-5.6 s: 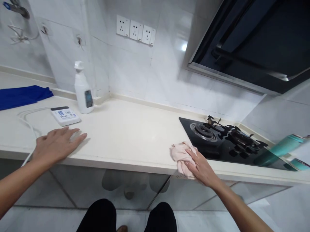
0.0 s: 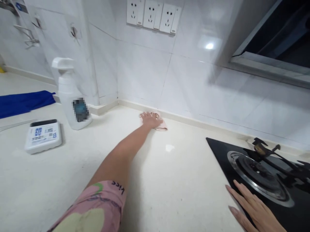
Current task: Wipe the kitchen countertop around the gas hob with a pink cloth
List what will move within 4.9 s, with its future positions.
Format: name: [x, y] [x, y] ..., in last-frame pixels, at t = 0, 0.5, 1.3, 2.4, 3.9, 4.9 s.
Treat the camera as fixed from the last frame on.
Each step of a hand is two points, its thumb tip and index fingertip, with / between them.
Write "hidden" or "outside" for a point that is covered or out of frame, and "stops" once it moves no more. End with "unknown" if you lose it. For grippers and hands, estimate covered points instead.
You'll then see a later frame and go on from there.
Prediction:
pink cloth: [157, 122] [205, 153] [158, 121] [121, 115] [229, 205] outside
left hand: [164, 121]/[155, 114] [210, 153]/[205, 141] [163, 120]/[154, 115] [124, 116]/[120, 111] [258, 226]/[238, 189] outside

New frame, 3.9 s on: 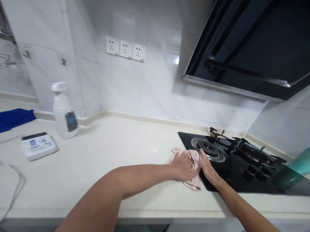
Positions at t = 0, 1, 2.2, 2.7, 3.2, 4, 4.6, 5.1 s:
pink cloth: [188, 169] [150, 213] [148, 138] [127, 132] [157, 130] [111, 129] [161, 132] [121, 127]
left hand: [199, 173]/[194, 159] outside/[158, 191] [129, 167]/[127, 163] [130, 167]/[129, 162] [133, 168]/[133, 161] [127, 166]/[127, 162] [129, 165]/[128, 162] [133, 167]/[132, 163]
right hand: [199, 157]/[198, 149] [152, 207]/[149, 183] [135, 133]/[138, 131] [117, 133]/[117, 131] [144, 125]/[149, 126] [104, 131]/[103, 131] [154, 126]/[162, 125] [109, 124]/[118, 122]

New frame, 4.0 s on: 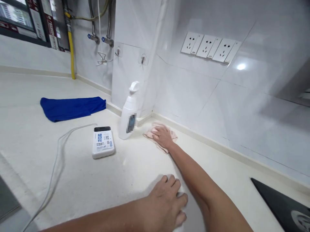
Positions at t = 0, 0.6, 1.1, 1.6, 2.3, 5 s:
pink cloth: [160, 136] [222, 163] [169, 135] [143, 157] [200, 145] hidden
left hand: [188, 217]/[184, 202] [190, 216]/[183, 201] [189, 215]/[184, 201] [190, 219]/[184, 206] [191, 231]/[186, 224] [69, 207]/[91, 190]
right hand: [154, 136]/[152, 134] [212, 150]/[223, 152] [159, 129]/[166, 128] [144, 163]/[139, 153] [200, 146]/[200, 142] unknown

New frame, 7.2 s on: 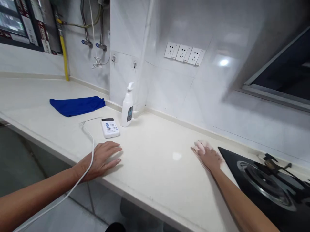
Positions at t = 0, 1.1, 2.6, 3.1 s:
pink cloth: [205, 152] [189, 213] [123, 177] [216, 210]
left hand: [118, 160]/[121, 150] [118, 151]/[119, 146] [113, 149]/[117, 146] [115, 147]/[117, 144]
right hand: [197, 150]/[200, 146] outside/[191, 213] [112, 190]/[117, 165] [213, 202]/[210, 186]

